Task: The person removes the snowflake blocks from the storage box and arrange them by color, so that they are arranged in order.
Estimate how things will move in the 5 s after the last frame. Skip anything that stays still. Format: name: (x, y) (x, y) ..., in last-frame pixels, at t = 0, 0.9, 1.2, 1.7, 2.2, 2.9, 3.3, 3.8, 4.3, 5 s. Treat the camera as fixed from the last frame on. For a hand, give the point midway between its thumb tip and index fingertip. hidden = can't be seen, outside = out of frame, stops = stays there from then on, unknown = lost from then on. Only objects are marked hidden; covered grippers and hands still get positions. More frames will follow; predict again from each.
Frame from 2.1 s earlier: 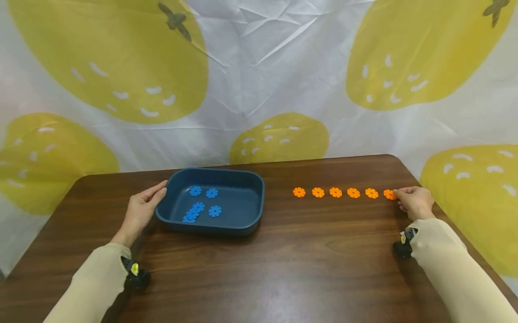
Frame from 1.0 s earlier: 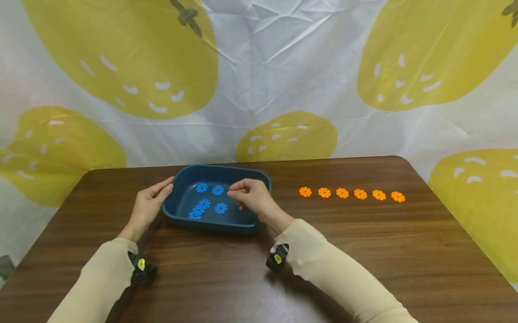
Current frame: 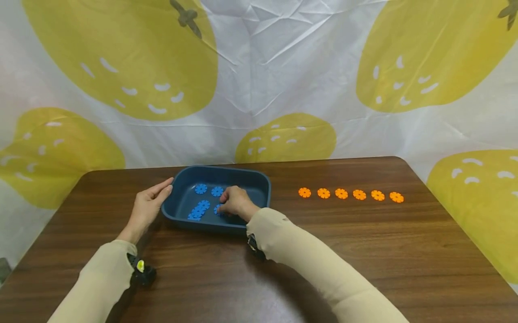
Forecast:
blue snowflake block: (219, 209) (220, 209) (220, 209) (218, 203) (261, 179) (308, 205) stops
right hand: (225, 205) (227, 206) (228, 205) (227, 200) (268, 178) (312, 200) (311, 203) (311, 204) (311, 205) (255, 188)

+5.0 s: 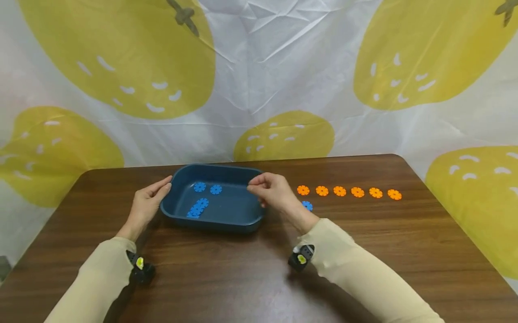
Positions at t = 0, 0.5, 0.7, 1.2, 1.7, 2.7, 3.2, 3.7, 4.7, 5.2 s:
blue snowflake block: (197, 209) (197, 209) (197, 209) (195, 210) (194, 210) (194, 209) (198, 202) (214, 195) (312, 193) (325, 206)
right hand: (253, 186) (205, 197) (203, 200) (204, 205) (205, 206) (206, 205) (209, 199) (225, 192) (317, 192) (328, 202)

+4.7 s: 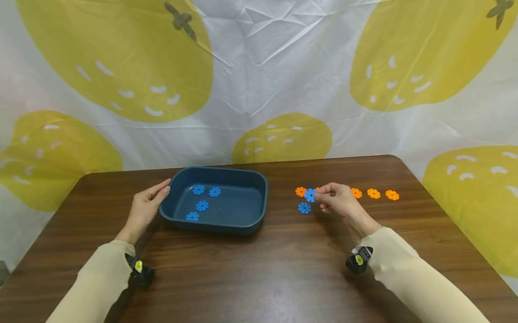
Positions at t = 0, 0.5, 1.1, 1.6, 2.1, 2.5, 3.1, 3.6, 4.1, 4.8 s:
blue snowflake block: (311, 195) (323, 207) stops
right hand: (315, 193) (326, 203) (328, 205) (329, 206) (329, 206) (325, 199) (238, 193) (199, 207) (198, 213) (199, 212)

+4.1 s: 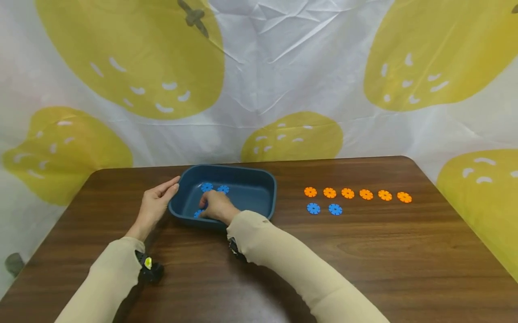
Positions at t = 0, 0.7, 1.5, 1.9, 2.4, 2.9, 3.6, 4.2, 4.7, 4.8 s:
blue snowflake block: (198, 214) (199, 213) (200, 213) (200, 213) (206, 203) (235, 193) (326, 190) (352, 207) stops
right hand: (206, 210) (207, 210) (208, 210) (209, 208) (215, 198) (242, 188) (329, 186) (354, 202) (356, 205) (357, 206)

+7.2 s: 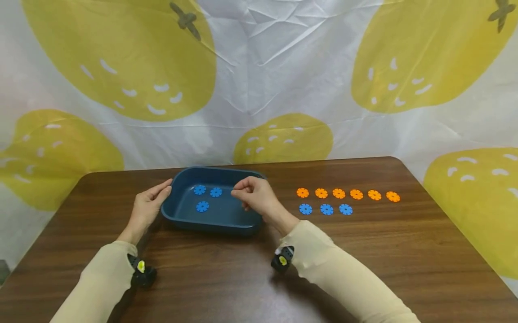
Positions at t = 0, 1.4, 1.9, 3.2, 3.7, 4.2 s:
blue snowflake block: (202, 206) (201, 206) (201, 206) (204, 205) (206, 202) (221, 190)
right hand: (239, 190) (210, 202) (209, 204) (212, 202) (214, 197) (228, 186)

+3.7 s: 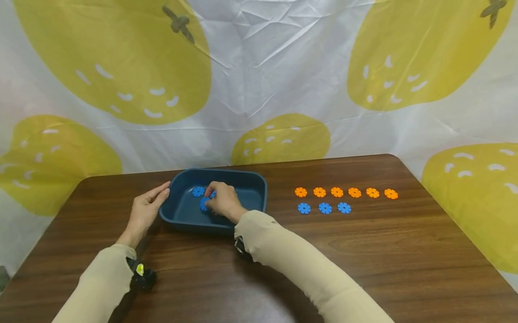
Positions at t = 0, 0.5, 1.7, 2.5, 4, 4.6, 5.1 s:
blue snowflake block: (205, 205) (220, 192) (346, 191) (362, 206) (361, 205) (362, 206) hidden
right hand: (212, 199) (226, 188) (346, 188) (361, 202) (362, 203) (362, 202) (336, 187)

